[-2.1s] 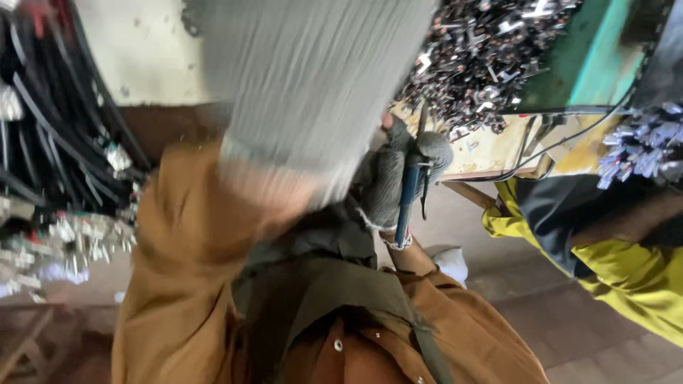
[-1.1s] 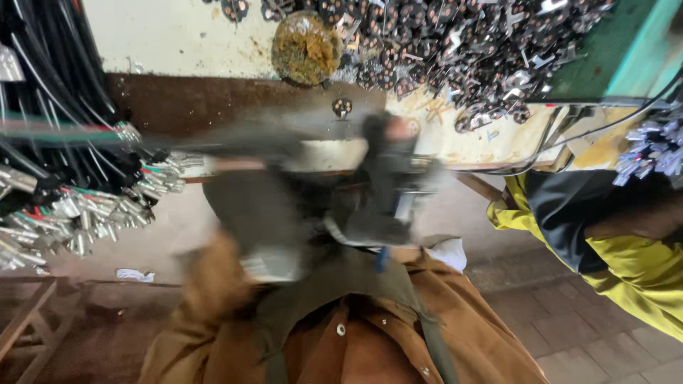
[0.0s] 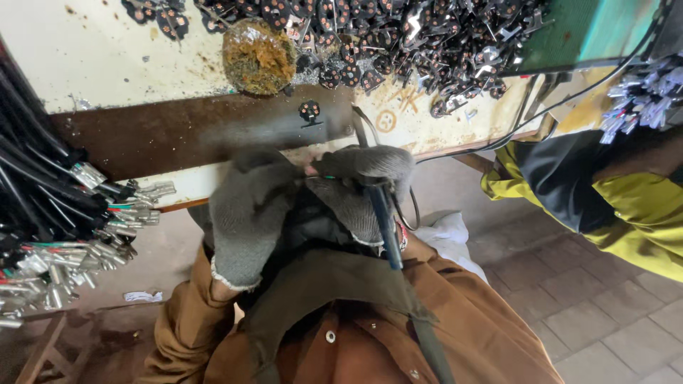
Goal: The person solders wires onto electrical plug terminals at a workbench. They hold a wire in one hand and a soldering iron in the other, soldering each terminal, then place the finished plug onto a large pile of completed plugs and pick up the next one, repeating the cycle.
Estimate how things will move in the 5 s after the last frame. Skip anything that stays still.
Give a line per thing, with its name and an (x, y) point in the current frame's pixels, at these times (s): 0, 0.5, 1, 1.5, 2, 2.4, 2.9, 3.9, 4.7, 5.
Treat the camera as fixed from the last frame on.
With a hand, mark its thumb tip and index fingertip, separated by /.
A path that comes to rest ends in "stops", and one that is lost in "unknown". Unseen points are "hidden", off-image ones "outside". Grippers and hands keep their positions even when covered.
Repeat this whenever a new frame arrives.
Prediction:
blue-handled soldering iron: (377, 197) (370, 175) (367, 166) (348, 163) (354, 187) (352, 185) (350, 188) (344, 186) (384, 196) (372, 177)
black cable with colored wires: (293, 181) (289, 178) (210, 113) (245, 150) (264, 156) (266, 156) (264, 163) (265, 160) (267, 167) (273, 163)
round black plug terminal: (309, 110) (309, 110) (309, 110) (301, 118) (293, 127) (293, 127) (293, 127) (293, 127) (288, 139) (297, 138)
left hand: (280, 188)/(286, 169) (291, 186)/(289, 175) (237, 95)/(224, 95) (260, 144)/(253, 136) (284, 144)/(280, 136) (288, 145)/(283, 138) (297, 151)/(289, 145) (295, 152)/(287, 145) (288, 154)/(281, 156) (301, 157)/(290, 156)
right hand: (310, 176)/(325, 165) (304, 170)/(314, 155) (320, 131)/(336, 112) (310, 143)/(333, 122) (333, 187)/(337, 164) (329, 187)/(332, 164) (328, 195)/(331, 170) (323, 185)/(325, 169) (357, 177)/(356, 176) (364, 181)/(366, 186)

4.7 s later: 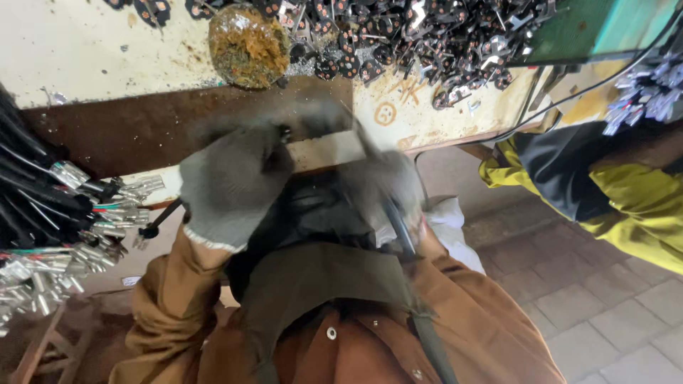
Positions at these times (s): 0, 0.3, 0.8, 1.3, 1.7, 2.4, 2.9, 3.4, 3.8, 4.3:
blue-handled soldering iron: (382, 192) (370, 171) (358, 155) (350, 178) (362, 189) (370, 168) (364, 158) (385, 171) (382, 164) (345, 165)
black cable with colored wires: (261, 162) (267, 158) (273, 153) (274, 164) (279, 163) (286, 159) (275, 149) (245, 160) (208, 80) (278, 159)
round black plug terminal: (283, 133) (292, 133) (293, 131) (290, 145) (287, 136) (283, 129) (274, 115) (229, 111) (168, 12) (302, 128)
left hand: (283, 148)/(275, 151) (296, 152)/(285, 150) (302, 145)/(282, 148) (275, 161)/(272, 151) (287, 174)/(290, 158) (294, 169)/(295, 162) (287, 160)/(285, 152) (263, 137)/(261, 142) (230, 89)/(223, 90) (288, 174)/(279, 162)
right hand: (355, 172)/(354, 171) (362, 175)/(363, 179) (319, 142)/(324, 130) (311, 171)/(325, 148) (309, 186)/(323, 178) (314, 163)/(325, 151) (311, 149)/(328, 125) (328, 143)/(333, 135) (342, 145)/(336, 128) (319, 154)/(321, 131)

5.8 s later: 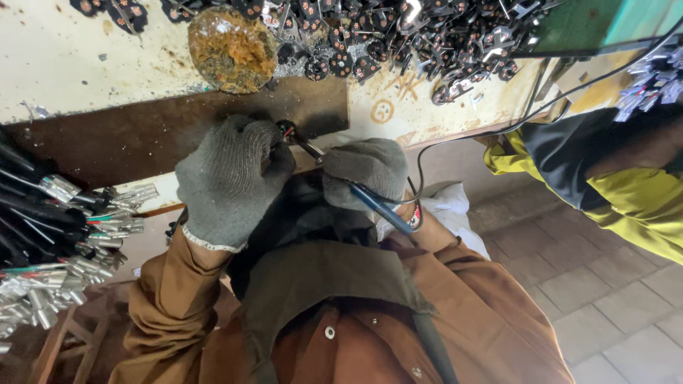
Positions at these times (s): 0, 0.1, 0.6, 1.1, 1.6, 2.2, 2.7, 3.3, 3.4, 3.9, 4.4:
blue-handled soldering iron: (347, 179) (343, 183) (345, 180) (337, 185) (340, 182) (372, 126) (509, 196) (350, 171) (364, 171) (337, 164) (355, 165)
black cable with colored wires: (267, 158) (266, 158) (270, 156) (270, 157) (268, 156) (239, 157) (238, 154) (240, 153) (241, 153) (239, 156) (261, 163)
round black plug terminal: (286, 130) (286, 130) (287, 127) (287, 130) (285, 130) (258, 129) (257, 127) (259, 128) (259, 128) (258, 128) (282, 136)
round black plug terminal: hidden hidden hidden hidden hidden hidden hidden (316, 104) (317, 119) (318, 107) (310, 102)
left hand: (278, 142)/(275, 135) (280, 144)/(276, 138) (282, 145)/(280, 134) (284, 149)/(281, 135) (286, 150)/(281, 135) (251, 142)/(250, 139) (252, 139)/(250, 135) (253, 142)/(251, 130) (255, 140)/(250, 131) (253, 142)/(249, 133) (280, 157)/(271, 148)
right hand: (330, 179)/(333, 161) (323, 194)/(326, 173) (320, 188)/(323, 166) (323, 189)/(327, 174) (320, 177)/(323, 167) (344, 102)/(353, 102) (430, 134)/(439, 122) (337, 149)/(334, 140) (336, 159)/(339, 148) (315, 146)/(309, 127) (324, 145)/(327, 130)

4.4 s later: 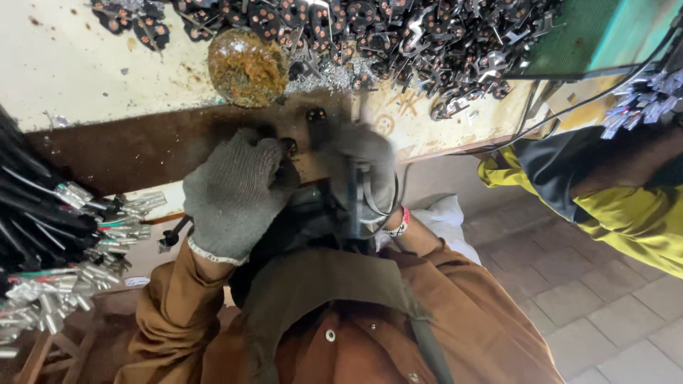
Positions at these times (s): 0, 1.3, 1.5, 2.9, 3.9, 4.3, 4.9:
blue-handled soldering iron: (356, 176) (385, 158) (382, 159) (370, 177) (380, 193) (376, 178) (380, 181)
black cable with colored wires: hidden outside (54, 150) (276, 179) (291, 189) (290, 183) (282, 189)
left hand: (285, 167)/(277, 159) (65, 99)/outside (89, 167)/(24, 159) (280, 185)/(278, 178) (287, 192)/(290, 179) (298, 192)/(294, 181) (294, 207)/(301, 180)
right hand: (327, 157)/(330, 142) (350, 133)/(351, 113) (343, 132)/(338, 111) (316, 174)/(334, 151) (310, 188)/(321, 169) (306, 181)/(327, 159) (307, 193)/(332, 151)

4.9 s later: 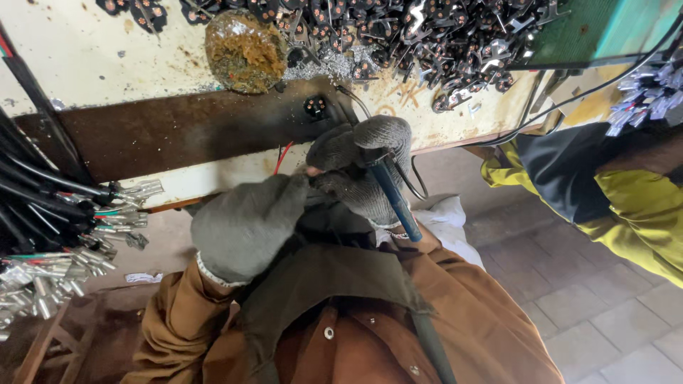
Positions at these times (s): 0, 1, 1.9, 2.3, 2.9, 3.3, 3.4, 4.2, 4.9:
blue-handled soldering iron: (379, 173) (366, 160) (363, 184) (373, 172) (376, 158) (380, 158) (364, 150) (352, 170) (352, 185)
black cable with colored wires: (280, 179) (263, 178) (275, 174) (280, 175) (208, 126) (205, 159) (238, 152) (262, 151) (266, 151)
round black plug terminal: (315, 106) (315, 106) (315, 106) (315, 106) (315, 106) (315, 106) (314, 95) (291, 125) (291, 125)
left hand: (292, 199)/(299, 172) (264, 174)/(259, 170) (282, 183)/(281, 173) (290, 177)/(283, 171) (221, 120)/(214, 116) (232, 136)/(222, 126) (251, 146)/(247, 136) (276, 144)/(276, 134) (280, 142)/(278, 129)
right hand: (305, 184)/(331, 141) (300, 173)/(310, 138) (302, 184)/(313, 161) (313, 183)/(324, 151) (326, 130)/(345, 136) (342, 133)/(335, 104) (330, 125)/(355, 110) (315, 166)/(328, 151) (327, 194)/(332, 165)

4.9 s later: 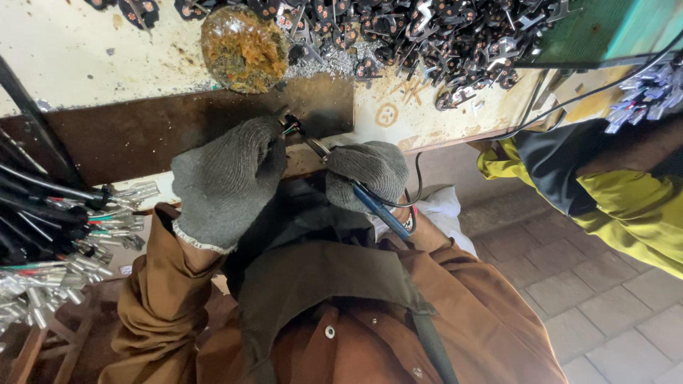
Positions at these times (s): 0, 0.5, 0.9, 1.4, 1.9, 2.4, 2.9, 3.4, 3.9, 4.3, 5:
blue-handled soldering iron: (352, 183) (343, 188) (339, 194) (339, 186) (342, 185) (333, 188) (424, 201) (398, 185) (351, 150) (339, 173) (360, 163)
black cable with colored wires: (265, 151) (265, 154) (266, 153) (269, 155) (269, 151) (270, 153) (257, 159) (266, 160) (277, 159) (263, 156) (271, 157)
round black plug terminal: (290, 124) (290, 124) (290, 124) (290, 124) (290, 124) (290, 124) (276, 130) (286, 132) (281, 134) (277, 136) (270, 128)
left hand: (279, 142)/(277, 129) (277, 141)/(279, 134) (282, 144)/(282, 134) (281, 140)/(283, 126) (284, 144)/(282, 132) (285, 146)/(282, 129) (273, 138)/(273, 135) (281, 141)/(278, 143) (291, 149)/(277, 141) (268, 156)/(260, 142) (278, 176)/(279, 161)
right hand: (326, 192)/(331, 163) (333, 192)/(333, 179) (331, 193)/(323, 182) (319, 194)/(321, 173) (325, 179)/(326, 174) (320, 190)/(324, 183) (360, 171)/(366, 166) (351, 158)/(350, 150) (312, 143)/(332, 113) (291, 165)/(312, 144) (298, 168)/(308, 150)

